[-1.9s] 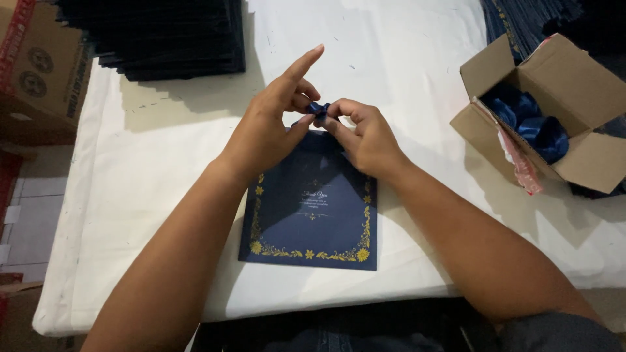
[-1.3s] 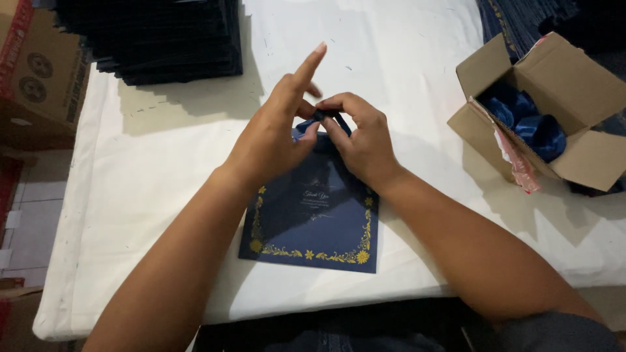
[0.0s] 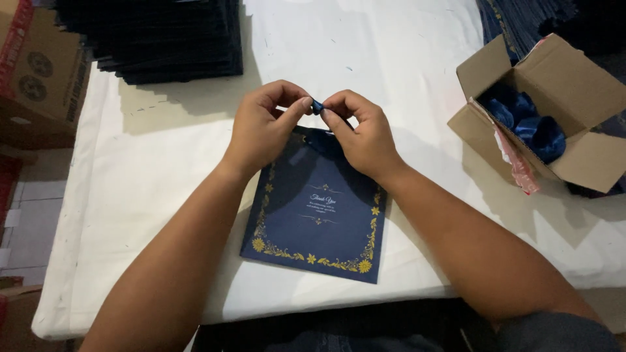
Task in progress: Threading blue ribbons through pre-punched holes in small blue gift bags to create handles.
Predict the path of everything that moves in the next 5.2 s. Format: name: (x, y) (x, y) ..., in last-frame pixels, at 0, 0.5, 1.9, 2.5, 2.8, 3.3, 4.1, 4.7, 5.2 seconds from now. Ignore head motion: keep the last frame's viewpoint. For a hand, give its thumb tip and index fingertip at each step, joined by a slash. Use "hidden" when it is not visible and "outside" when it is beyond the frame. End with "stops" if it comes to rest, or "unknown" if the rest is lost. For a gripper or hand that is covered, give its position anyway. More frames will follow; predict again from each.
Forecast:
blue satin ribbon: (319, 125) (319, 128) (328, 138) (329, 140) (330, 140) (329, 138) stops
left hand: (310, 99)/(313, 99) (316, 97)/(317, 96) (331, 121)/(336, 99) (330, 120)/(335, 116) (329, 119)/(336, 117) (322, 113)/(331, 116) (322, 111)/(327, 122) (325, 111)/(331, 121) (323, 114)/(330, 117)
right hand: (324, 111)/(321, 111) (329, 110)/(319, 114) (322, 113)/(335, 108) (337, 97)/(335, 102) (337, 97)/(333, 102) (335, 99)/(334, 101) (336, 96)/(337, 104) (340, 96)/(338, 103) (321, 121)/(328, 87)

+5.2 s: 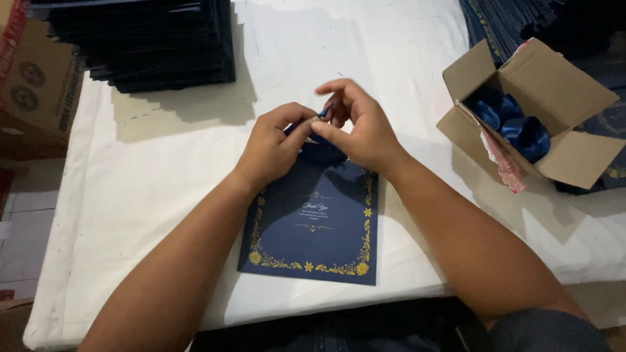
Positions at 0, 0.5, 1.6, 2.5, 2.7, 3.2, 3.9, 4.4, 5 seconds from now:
navy gift bag with gold floral border: (311, 213) (311, 213) (367, 206) (400, 269) (387, 254) (343, 125) (344, 167) (329, 177) (329, 177)
blue satin ribbon: (317, 141) (320, 145) (415, 128) (397, 319) (378, 298) (296, 68) hidden hidden hidden
left hand: (315, 119)/(321, 122) (316, 128)/(321, 132) (325, 188)/(314, 179) (320, 330)/(341, 317) (338, 305)/(317, 310) (254, 133)/(243, 123) (332, 149)/(325, 108) (315, 171)/(324, 123) (316, 174)/(326, 126)
right hand: (313, 125)/(319, 92) (322, 129)/(326, 125) (472, 46)/(529, 32) (449, 320)/(448, 282) (448, 289)/(448, 260) (467, 242)/(502, 178) (327, 266)/(330, 183) (553, 132)/(527, 117) (587, 110)/(577, 109)

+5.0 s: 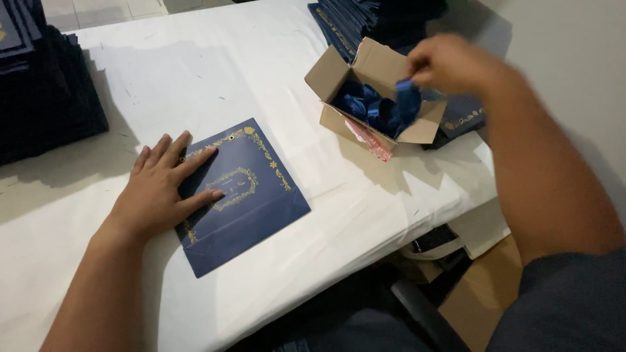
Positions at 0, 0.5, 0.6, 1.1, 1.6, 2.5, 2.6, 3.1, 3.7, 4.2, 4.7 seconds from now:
blue satin ribbon: (406, 103) (219, 102) (177, 177) (216, 119) (307, 137) (320, 141) (320, 142) (317, 144) (321, 147) stops
left hand: (218, 195)/(215, 148) (222, 201)/(163, 111) (219, 220)/(128, 110) (166, 160)/(178, 146) (235, 194)/(211, 179) (203, 164)/(184, 146) (201, 163)/(185, 142) (200, 164)/(198, 152) (201, 171)/(204, 163) (196, 174)/(205, 165) (193, 167)/(195, 156)
right hand: (414, 83)/(409, 83) (225, 96)/(226, 88) (189, 148)/(181, 149) (292, 79)/(271, 83) (204, 163)/(205, 156) (200, 168)/(194, 150) (201, 170)/(197, 152) (208, 155)/(209, 156) (212, 158)/(206, 161) (210, 161)/(205, 163) (209, 160)/(211, 167)

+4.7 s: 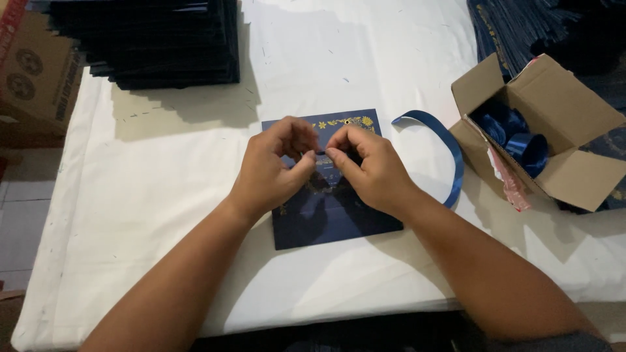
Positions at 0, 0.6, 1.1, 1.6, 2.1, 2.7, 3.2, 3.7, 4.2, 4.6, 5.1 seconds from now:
navy gift bag with gold floral border: (330, 180) (330, 180) (330, 180) (332, 186) (326, 200) (323, 211) (328, 215) (329, 216) stops
blue satin ribbon: (458, 178) (459, 176) (459, 173) (460, 169) (456, 168) (455, 164) (458, 164) (459, 165) (354, 160) (357, 98) (270, 79)
left hand: (313, 151)/(319, 140) (317, 153)/(322, 159) (319, 124)/(317, 122) (342, 136)/(334, 119) (327, 136)/(329, 138) (317, 132)/(334, 136) (331, 154)/(337, 146) (322, 134)/(324, 127) (319, 111)/(322, 99) (352, 115)/(355, 115) outside
right hand: (330, 149)/(327, 155) (328, 152)/(325, 156) (342, 138)/(342, 135) (361, 131)/(365, 129) (348, 141)/(355, 143) (345, 144)/(351, 146) (341, 148)/(346, 152) (334, 168)/(341, 140) (370, 169)/(369, 146) (373, 118)/(367, 106) (358, 127)/(352, 125)

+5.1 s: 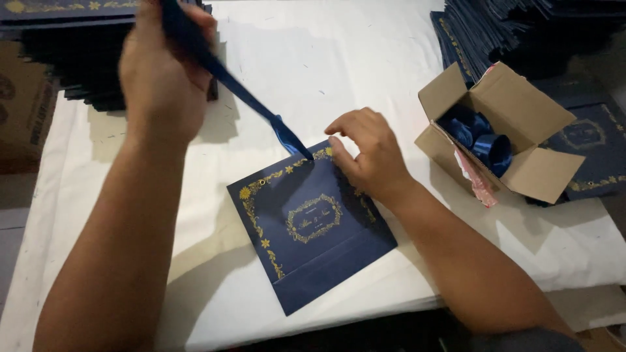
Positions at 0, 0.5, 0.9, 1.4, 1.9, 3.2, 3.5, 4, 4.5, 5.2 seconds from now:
navy gift bag with gold floral border: (313, 221) (312, 225) (303, 233) stops
blue satin ribbon: (245, 96) (200, 119) (221, 145) (257, 159) (251, 164) (259, 167) (259, 167) (251, 166) (254, 168) (248, 169)
left hand: outside/(194, 18) (67, 41)/(79, 36) (214, 124)/(196, 118) (278, 167)/(272, 170) (265, 160)/(263, 160) (261, 157)/(261, 149) (258, 160)/(260, 150) (255, 164)/(258, 152) (257, 169)/(265, 158) (263, 163)/(267, 164)
right hand: (332, 137)/(328, 135) (303, 171)/(294, 169) (288, 157)/(296, 94) (270, 162)/(256, 139) (285, 156)/(267, 131) (271, 153)/(263, 158) (274, 155)/(266, 160) (274, 158)/(268, 160) (270, 152)/(269, 162) (266, 161)/(265, 163)

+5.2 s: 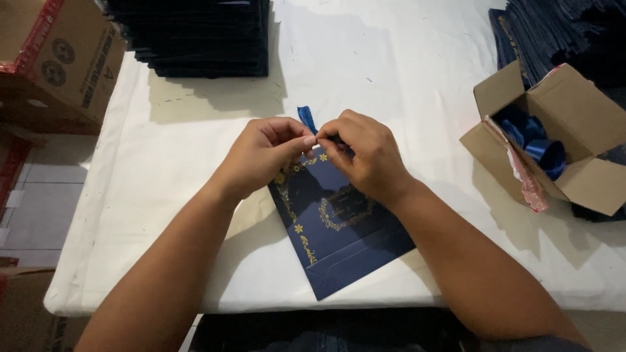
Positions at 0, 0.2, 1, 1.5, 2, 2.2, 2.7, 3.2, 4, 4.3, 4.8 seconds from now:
navy gift bag with gold floral border: (341, 213) (341, 213) (346, 218) (349, 210) (353, 213) (343, 226) (352, 229) (341, 238) (353, 230) stops
blue satin ribbon: (316, 135) (316, 135) (347, 128) (348, 118) (357, 129) (287, 152) (330, 160) (338, 176) (358, 161) (358, 172) (352, 170)
left hand: (315, 139)/(318, 141) (305, 136)/(306, 134) (303, 150)/(309, 161) (299, 175)/(309, 169) (279, 138)/(284, 123) (264, 117)/(266, 100) (297, 166)/(285, 172) (311, 148)/(305, 152) (343, 174)/(344, 159) (353, 203)/(363, 171) (344, 165)/(339, 166)
right hand: (320, 136)/(319, 138) (320, 136)/(323, 136) (313, 165)/(323, 169) (309, 169)/(318, 168) (294, 198)/(302, 145) (290, 199)/(291, 150) (350, 134)/(354, 143) (346, 151)/(353, 156) (355, 129)/(358, 113) (366, 126)/(365, 108) (364, 141)/(373, 149)

